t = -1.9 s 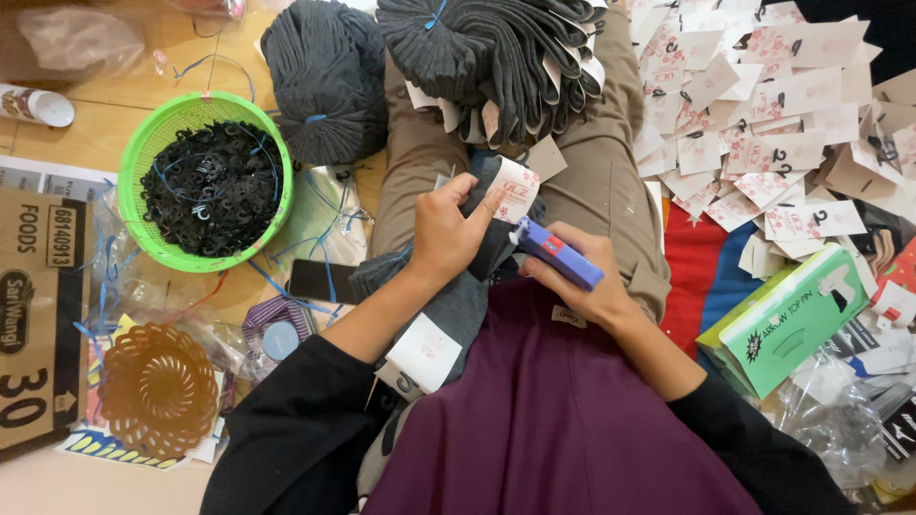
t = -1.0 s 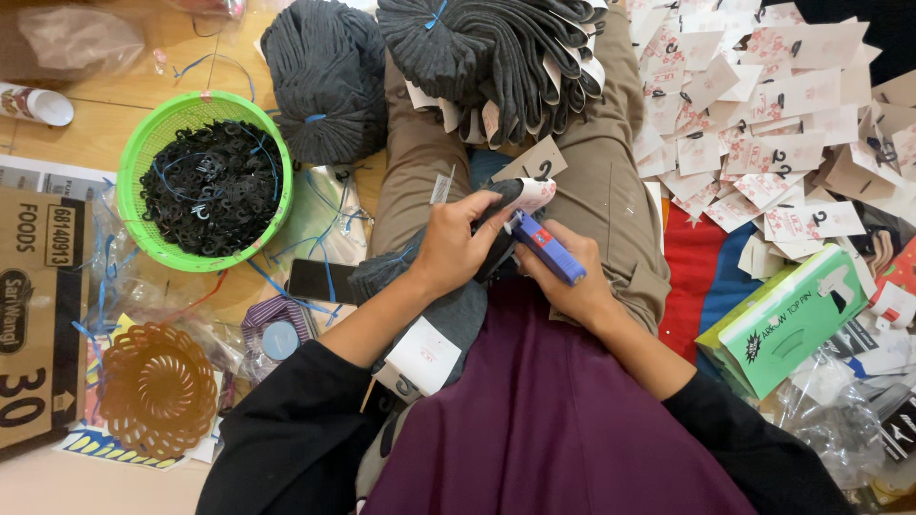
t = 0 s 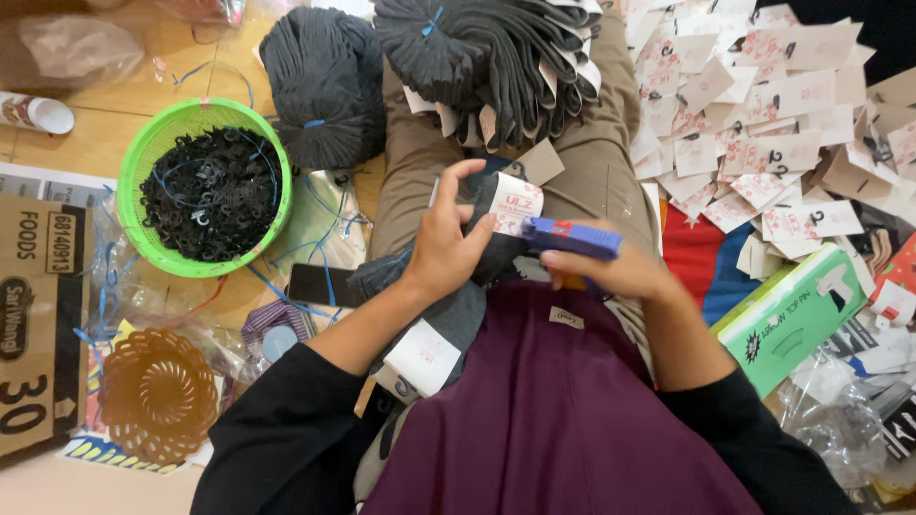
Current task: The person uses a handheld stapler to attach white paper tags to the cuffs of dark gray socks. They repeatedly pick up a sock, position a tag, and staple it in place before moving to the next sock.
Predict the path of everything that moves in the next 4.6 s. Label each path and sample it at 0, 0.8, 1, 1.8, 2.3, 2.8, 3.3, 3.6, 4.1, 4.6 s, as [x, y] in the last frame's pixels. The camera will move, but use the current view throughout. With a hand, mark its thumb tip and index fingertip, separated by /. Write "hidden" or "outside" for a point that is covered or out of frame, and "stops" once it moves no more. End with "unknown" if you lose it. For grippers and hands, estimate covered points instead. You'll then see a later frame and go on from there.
blue tagging gun: [572, 239] [557, 167] [631, 234] [621, 214] [681, 239] [611, 211] [557, 254] [554, 252] [561, 245] [580, 245]
white paper tag with pink print: [515, 205] [438, 354] stops
white paper tag with pink print: [538, 163] [524, 161] [601, 159] [600, 216] [598, 215] [543, 228] [517, 187] [541, 195] [533, 184] [538, 197]
left hand: [485, 219]/[481, 163] [462, 249]/[456, 216] [471, 225]/[467, 228] [474, 228]/[478, 225] [544, 226]/[551, 175] [528, 229]/[536, 176] [494, 200]/[490, 197] [518, 219]/[521, 204] [511, 219]/[539, 211] [502, 212]/[517, 149]
right hand: [542, 262]/[550, 274] [555, 191]/[560, 172] [643, 221]/[634, 208] [612, 224]/[621, 208] [598, 219]/[611, 210] [545, 232]/[569, 200] [524, 259]/[543, 264] [522, 251]/[545, 261] [517, 244]/[529, 265] [538, 261]/[546, 274]

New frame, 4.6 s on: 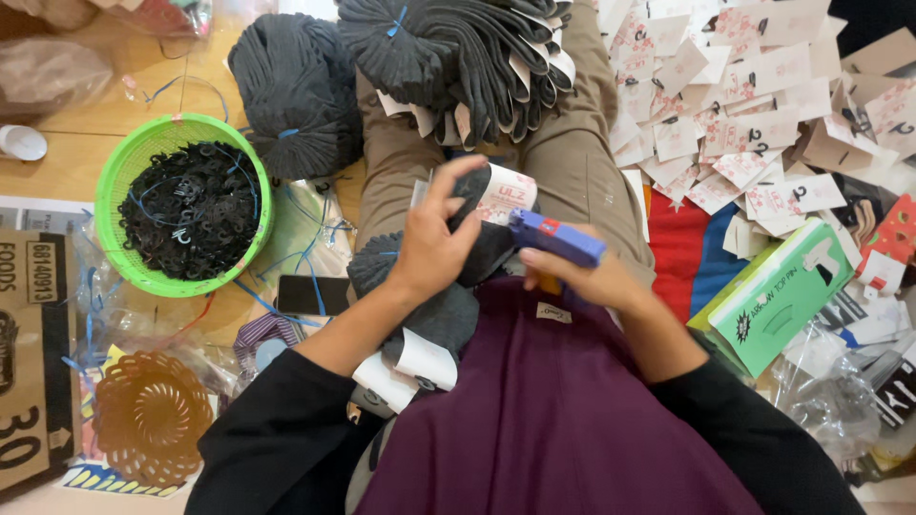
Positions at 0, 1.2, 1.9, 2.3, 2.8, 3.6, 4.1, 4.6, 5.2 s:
blue tagging gun: [558, 239] [564, 247] [552, 245] [539, 247] [545, 245] stops
white paper tag with pink print: [507, 196] [444, 352] stops
left hand: [477, 212]/[486, 147] [478, 199]/[477, 198] [497, 212]/[497, 194] [489, 218]/[494, 208] [492, 220]/[501, 209] [488, 209]/[497, 200] [506, 216]/[501, 205] [495, 216]/[496, 206] [496, 226]/[525, 196]
right hand: [517, 258]/[527, 271] [518, 257]/[525, 268] [509, 243]/[528, 262] [498, 244]/[514, 262] [506, 241]/[518, 267] [509, 239]/[521, 259] [504, 236]/[517, 249] [501, 242]/[511, 256] [503, 251]/[514, 254]

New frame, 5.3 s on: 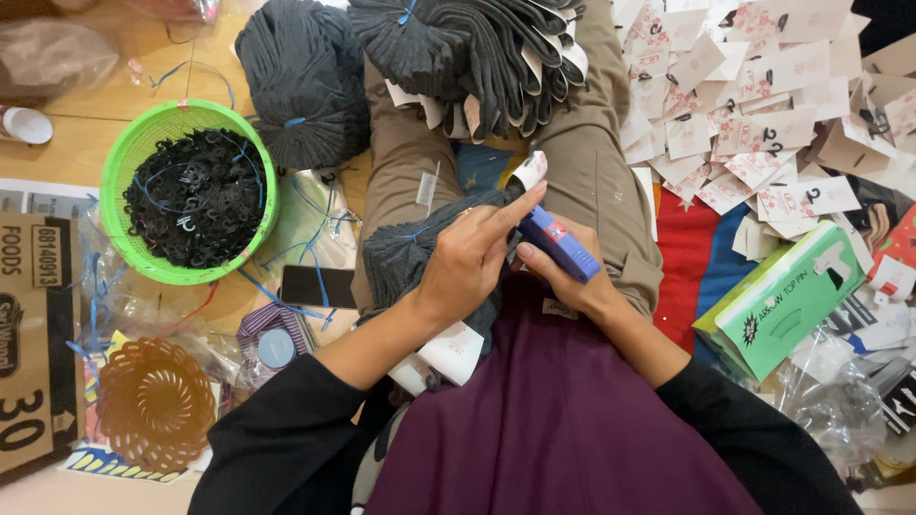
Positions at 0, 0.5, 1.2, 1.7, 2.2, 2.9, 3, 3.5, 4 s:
blue tagging gun: [560, 243] [565, 235] [799, 173] [793, 176] [622, 226] [586, 240] [562, 255] [555, 253] [545, 252]
white paper tag with pink print: [530, 172] [531, 173] [423, 330] stops
white paper tag with pink print: hidden hidden hidden [751, 191] [555, 219] [522, 194] [513, 190] [522, 193] [534, 195]
left hand: [504, 225]/[538, 196] [503, 230]/[539, 199] [496, 244]/[483, 219] [487, 249]/[498, 227] [542, 225]/[550, 202] [499, 203]/[497, 197] [494, 198]/[487, 197] [498, 207]/[501, 200] [505, 213]/[509, 205]
right hand: [513, 249]/[524, 255] [533, 227]/[526, 264] [786, 194]/[806, 192] [771, 184]/[782, 174] [566, 227]/[574, 203] [544, 242]/[560, 231] [528, 264]/[540, 259] [523, 255]/[542, 263] [515, 250]/[544, 247]

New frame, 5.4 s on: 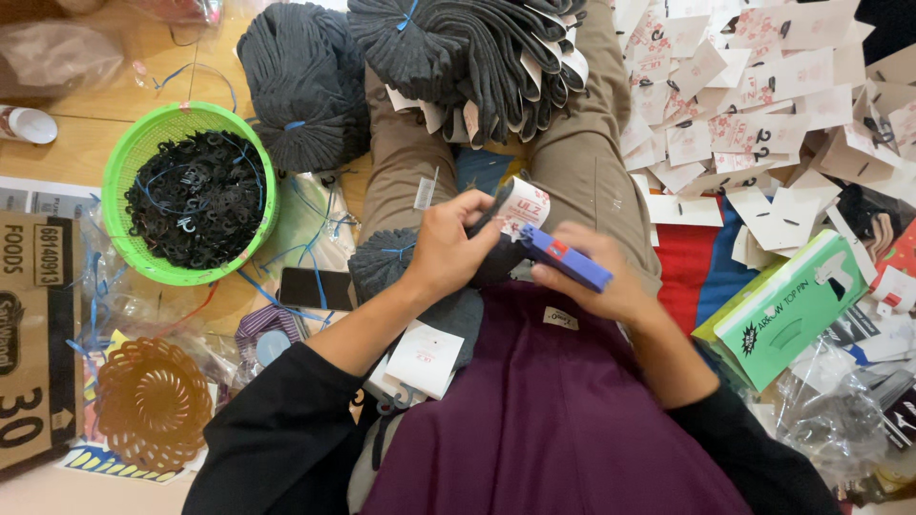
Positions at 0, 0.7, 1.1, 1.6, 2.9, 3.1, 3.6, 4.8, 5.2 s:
blue tagging gun: [565, 259] [709, 172] [681, 225] [652, 208] [607, 220] [623, 224] [637, 228] [552, 243] [605, 237]
tied bundle of dark gray socks: [429, 283] [436, 268] [441, 270] [439, 270] [436, 272] [435, 272] [437, 272] [435, 278] [452, 261]
white paper tag with pink print: [524, 207] [434, 346] stops
white paper tag with pink print: hidden [672, 173] [623, 217] [628, 217] [544, 235] [542, 237] [542, 239] [527, 188] [506, 186]
left hand: [499, 224]/[505, 210] [465, 225]/[470, 227] [468, 246]/[473, 226] [469, 237]/[474, 234] [527, 235]/[531, 212] [527, 236]/[527, 227] [526, 243]/[521, 232] [513, 217]/[515, 204] [477, 199]/[476, 187]
right hand: [535, 271]/[547, 271] [698, 177]/[710, 189] [627, 235]/[641, 232] [627, 215]/[639, 204] [540, 236]/[556, 214] [556, 225]/[569, 212] [576, 219]/[589, 203] [520, 241]/[535, 265] [555, 251]/[561, 271]

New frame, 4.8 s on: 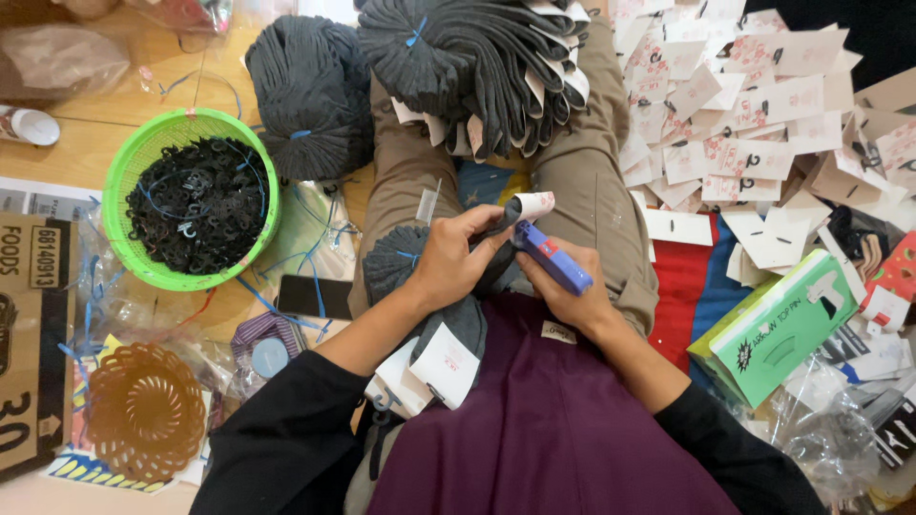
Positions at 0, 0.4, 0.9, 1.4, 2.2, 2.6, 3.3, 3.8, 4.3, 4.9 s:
blue tagging gun: [552, 257] [604, 253] [725, 188] [727, 192] [724, 250] [624, 230] [571, 260] [561, 262] [565, 268] [579, 257]
tied bundle of dark gray socks: [437, 290] [452, 273] [440, 283] [440, 287] [468, 269] [459, 271] [457, 273] stops
white paper tag with pink print: [534, 206] [518, 201] [515, 326] stops
white paper tag with pink print: [711, 159] [711, 159] [711, 159] [750, 169] [718, 205] [570, 234] [532, 191] [558, 196] [553, 206] [562, 212]
left hand: [514, 231]/[516, 219] [479, 213]/[478, 201] [488, 234]/[482, 236] [492, 254]/[501, 249] [563, 237]/[571, 208] [539, 239]/[557, 221] [501, 207]/[496, 206] [520, 227]/[526, 221] [517, 231]/[521, 228] [533, 250]/[528, 231]
right hand: [520, 255]/[535, 279] [556, 266]/[561, 286] [715, 205]/[728, 201] [713, 202]/[727, 206] [645, 234]/[656, 215] [567, 243]/[575, 211] [538, 264]/[553, 271] [531, 261]/[550, 274] [533, 266]/[554, 277] [544, 257]/[552, 294]

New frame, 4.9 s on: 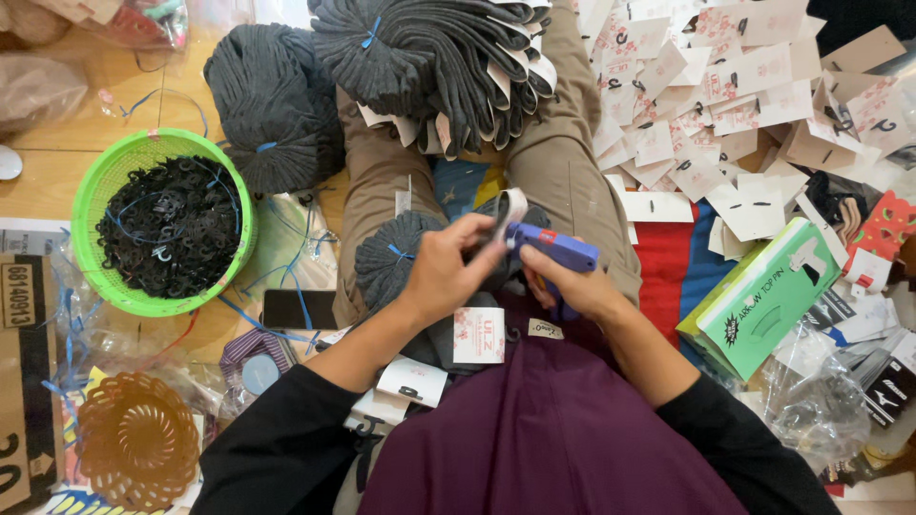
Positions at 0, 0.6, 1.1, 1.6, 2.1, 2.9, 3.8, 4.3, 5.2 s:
blue tagging gun: [554, 249] [684, 154] [758, 178] [668, 264] [604, 245] [565, 271] [549, 274] [556, 268] [559, 259]
tied bundle of dark gray socks: [429, 279] [447, 275] [445, 276] [447, 280] [436, 281] [436, 282] [424, 282] stops
white paper tag with pink print: [511, 212] [414, 353] stops
white paper tag with pink print: hidden hidden [742, 143] [609, 244] [535, 264] [513, 203] [516, 212] [527, 209] [525, 207]
left hand: [507, 246]/[501, 226] [492, 252]/[479, 226] [505, 253]/[515, 235] [540, 250]/[522, 235] [523, 237]/[528, 211] [495, 208]/[488, 217] [498, 231]/[503, 230] [507, 243]/[506, 236] [505, 240]/[505, 232]
right hand: [519, 252]/[531, 288] [679, 175]/[694, 171] [741, 165]/[749, 170] [620, 233]/[626, 238] [552, 265]/[557, 231] [526, 276]/[540, 270] [518, 268]/[527, 276] [513, 265]/[529, 279] [518, 261]/[534, 289]

